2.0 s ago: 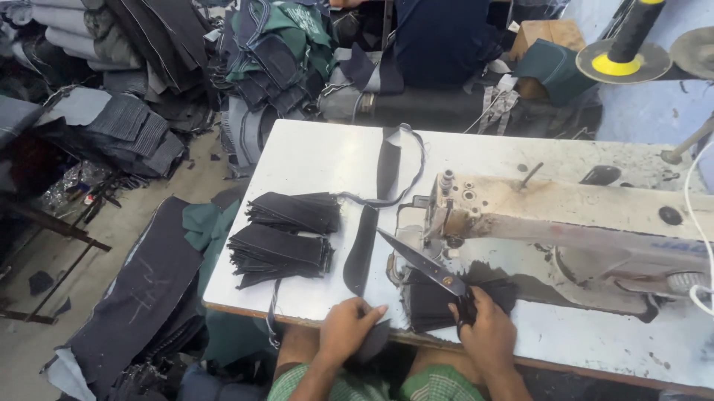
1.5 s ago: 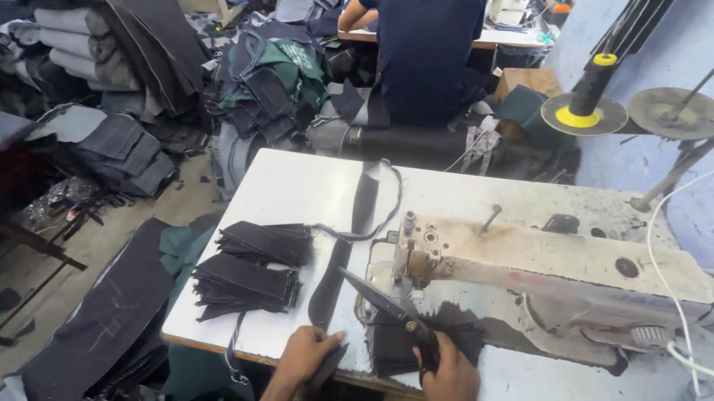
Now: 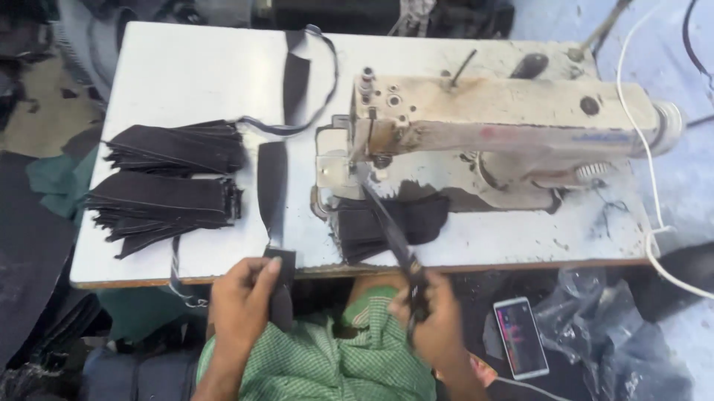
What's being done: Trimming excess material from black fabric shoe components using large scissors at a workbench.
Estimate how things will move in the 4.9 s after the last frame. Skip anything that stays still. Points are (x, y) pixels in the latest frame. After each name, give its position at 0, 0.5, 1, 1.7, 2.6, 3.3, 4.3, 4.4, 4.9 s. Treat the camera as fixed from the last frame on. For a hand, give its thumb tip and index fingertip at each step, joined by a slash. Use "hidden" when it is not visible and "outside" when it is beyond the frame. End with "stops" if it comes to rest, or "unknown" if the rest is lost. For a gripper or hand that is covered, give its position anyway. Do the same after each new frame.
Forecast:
large tailor's scissors: (402, 251) (385, 287) (485, 234) (509, 208) (376, 312) (436, 268) (429, 299) (393, 328) (376, 308)
curved black fabric piece: (281, 290) (368, 324) (392, 293) (412, 246) (405, 242) (405, 242) hidden hidden hidden
curved black fabric piece: (271, 189) (271, 189) (301, 242) (319, 280) (327, 264) (364, 309) (408, 243) stops
curved black fabric piece: (296, 87) (296, 87) (296, 87) (296, 87) (296, 87) (306, 243) (324, 253) (324, 255) (325, 299)
left hand: (276, 264)/(274, 267) (364, 287)/(354, 287) (333, 323)/(316, 316) (330, 267)/(330, 260) (332, 244)/(329, 239) (330, 320)/(312, 292) (330, 242)/(327, 238) (328, 243)/(324, 242) (319, 283)/(311, 285)
right hand: (393, 308)/(417, 273) (357, 354)/(385, 307) (427, 289)/(450, 264) (462, 242)/(502, 229) (398, 373)/(378, 352) (400, 333)/(418, 295) (429, 353)/(423, 327) (427, 378)/(402, 359) (375, 374)/(378, 340)

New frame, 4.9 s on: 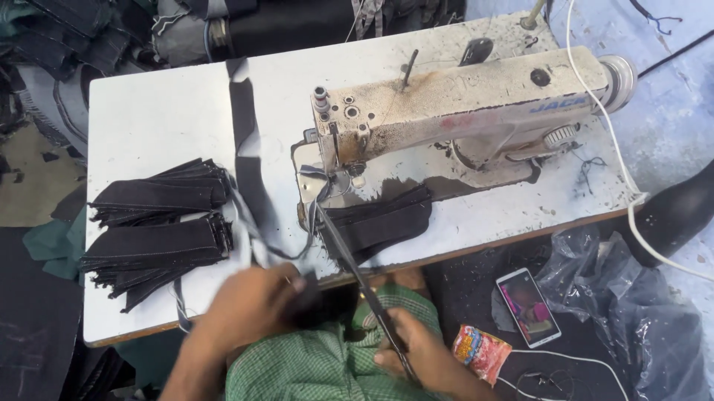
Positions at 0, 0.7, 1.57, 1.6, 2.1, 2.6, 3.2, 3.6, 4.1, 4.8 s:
large tailor's scissors: (366, 292) (506, 191) (375, 312) (375, 312) (375, 308) (370, 303) (365, 298) (448, 203) (441, 175) (398, 249)
curved black fabric piece: (303, 295) (389, 293) (376, 221) (376, 221) (376, 221) (376, 221) (376, 221) (376, 221) (372, 227) (369, 224)
curved black fabric piece: (254, 195) (265, 273) (298, 249) (298, 250) (299, 251) (303, 256) (297, 262) (307, 289) (325, 284) (347, 316)
left hand: (298, 280)/(292, 284) (313, 347)/(304, 326) (297, 247)/(294, 243) (297, 247)/(294, 244) (299, 246)/(296, 242) (300, 250)/(297, 245) (291, 257)/(291, 255) (309, 263)/(298, 245) (326, 260)/(315, 247) (316, 323)/(292, 299)
right hand: (375, 355)/(375, 322) (448, 258)/(473, 227) (419, 362)/(388, 348) (418, 359)/(387, 348) (423, 345)/(387, 350) (405, 341)/(379, 343) (385, 359)/(380, 334) (416, 248)/(448, 232) (411, 219)/(442, 202) (365, 320)/(388, 264)

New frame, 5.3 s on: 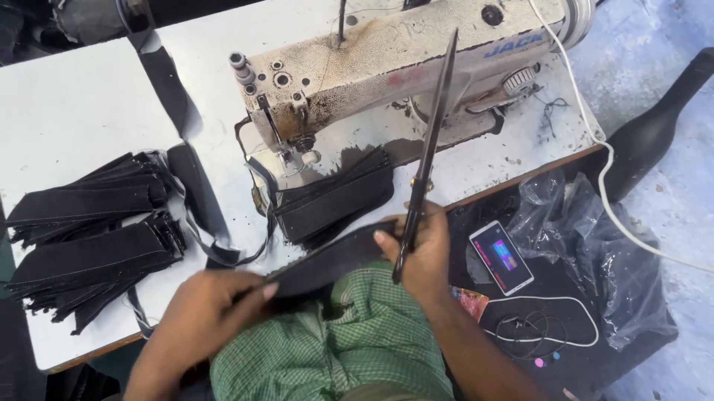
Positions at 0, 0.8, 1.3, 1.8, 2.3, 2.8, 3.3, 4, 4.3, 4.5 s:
large tailor's scissors: (422, 178) (292, 201) (277, 206) (287, 194) (341, 248) (336, 283) (337, 271) (469, 155) (425, 125) (406, 132)
curved black fabric piece: (329, 265) (331, 206) (332, 201) (334, 201) (337, 198) (337, 198) (337, 198) (337, 198) hidden hidden
curved black fabric piece: (223, 258) (273, 225) (270, 236) (274, 242) (268, 247) (270, 247) (277, 274) (362, 234) (329, 197) (329, 199)
curved black fabric piece: (195, 187) (195, 187) (195, 187) (195, 187) (195, 187) (195, 187) (195, 187) (232, 267) (253, 238) (259, 241)
left hand: (273, 291)/(269, 299) (292, 219)/(278, 212) (285, 248)/(264, 252) (266, 248)/(254, 253) (262, 245)/(259, 239) (263, 249)/(259, 245) (263, 284)/(260, 286) (268, 305)/(257, 297) (254, 235)/(252, 231) (255, 233)/(251, 231)
right hand: (378, 236)/(410, 207) (334, 207)/(340, 182) (344, 215)/(334, 189) (324, 216)/(337, 186) (367, 328)/(353, 290) (374, 335)/(348, 317) (351, 337)/(353, 304) (411, 217)/(437, 189) (380, 174)/(410, 156) (377, 176)/(406, 158)

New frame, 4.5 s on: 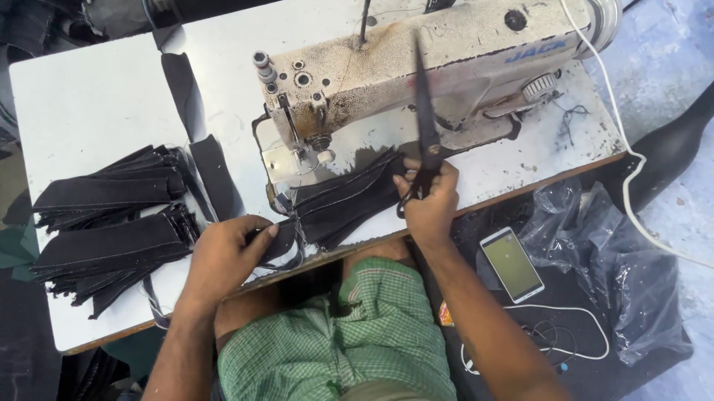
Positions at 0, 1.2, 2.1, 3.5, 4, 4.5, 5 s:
large tailor's scissors: (428, 136) (347, 286) (381, 206) (355, 284) (344, 259) (438, 208) (446, 124)
curved black fabric piece: (281, 239) (276, 246) (329, 269) (352, 196) (352, 196) (352, 196) hidden
curved black fabric piece: (215, 176) (215, 176) (231, 236) (275, 239) (292, 286) (351, 297) (348, 196)
curved black fabric piece: (181, 89) (181, 89) (181, 89) (181, 89) (181, 89) (241, 225) (280, 232)
left hand: (274, 230)/(270, 228) (272, 232)/(273, 233) (270, 292)/(261, 285) (278, 225)/(276, 221) (295, 274)/(290, 272) (297, 297)/(284, 289) (280, 225)/(277, 218)
right hand: (397, 179)/(427, 162) (384, 346)/(364, 324) (362, 277)/(371, 240) (394, 350)/(373, 323) (356, 328)/(359, 295) (407, 295)/(416, 252) (401, 172)/(433, 152)

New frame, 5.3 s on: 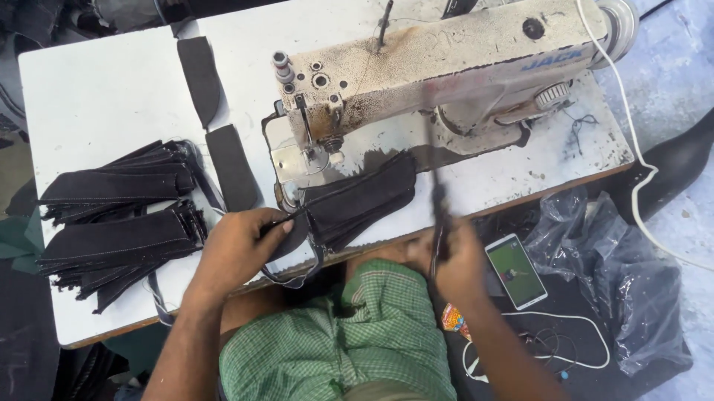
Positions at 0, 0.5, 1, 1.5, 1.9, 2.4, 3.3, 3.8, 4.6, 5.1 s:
large tailor's scissors: (437, 195) (362, 285) (358, 239) (344, 186) (313, 186) (325, 194) stops
long thin grey fabric strip: (212, 198) (212, 198) (212, 198) (212, 198) (212, 198) (212, 198) (232, 238) (136, 124) (135, 93) (135, 93)
curved black fabric piece: (290, 234) (291, 238) (317, 259) (329, 259) (320, 266) (251, 267) (242, 288) stops
left hand: (289, 227)/(284, 221) (289, 232)/(285, 226) (315, 225)/(313, 191) (339, 229)/(338, 203) (330, 230)/(322, 216) (272, 270)/(264, 261) (250, 241)/(248, 236) (118, 70)/(106, 73) (168, 203)/(114, 165) (231, 263)/(224, 235)
right hand: (414, 249)/(434, 224) (389, 345)/(373, 313) (390, 274)/(400, 238) (377, 207)/(391, 183) (374, 208)/(366, 184) (354, 210)/(367, 193) stops

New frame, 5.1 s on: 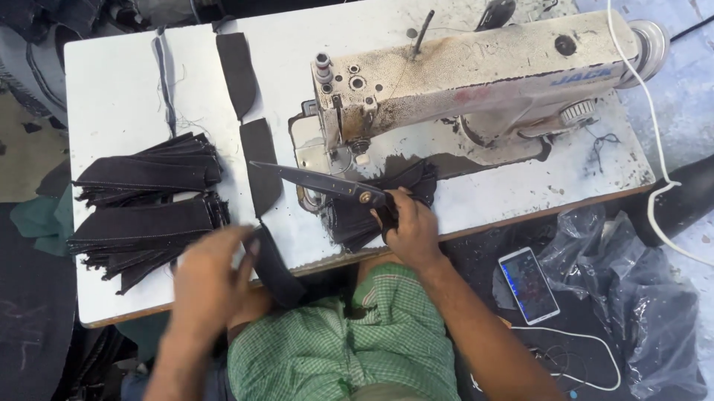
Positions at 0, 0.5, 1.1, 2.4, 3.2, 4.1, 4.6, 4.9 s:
large tailor's scissors: (346, 190) (341, 192) (379, 221) (357, 187) (365, 182) (371, 291) (423, 231) (488, 155)
curved black fabric piece: (273, 267) (263, 252) (361, 292) (383, 215) (382, 211) (381, 204) (381, 204) hidden
curved black fabric piece: (261, 165) (261, 165) (261, 165) (288, 185) (308, 239) (304, 244) (357, 284) (389, 213)
curved black fabric piece: (236, 75) (236, 75) (236, 75) (236, 75) (236, 75) (236, 75) (265, 212) (283, 207)
left hand: (251, 255)/(246, 227) (265, 287)/(276, 263) (327, 300)/(314, 289) (353, 212)/(331, 207) (308, 229)/(307, 224) (302, 235)/(299, 232) (315, 303)/(294, 299) (341, 242)/(327, 250)
right hand: (373, 211)/(389, 192) (378, 214)/(391, 193) (359, 290)/(372, 244) (387, 217)/(407, 190) (388, 222)/(410, 186) (389, 348)/(378, 333) (395, 297)/(410, 259) (434, 209)/(466, 186)

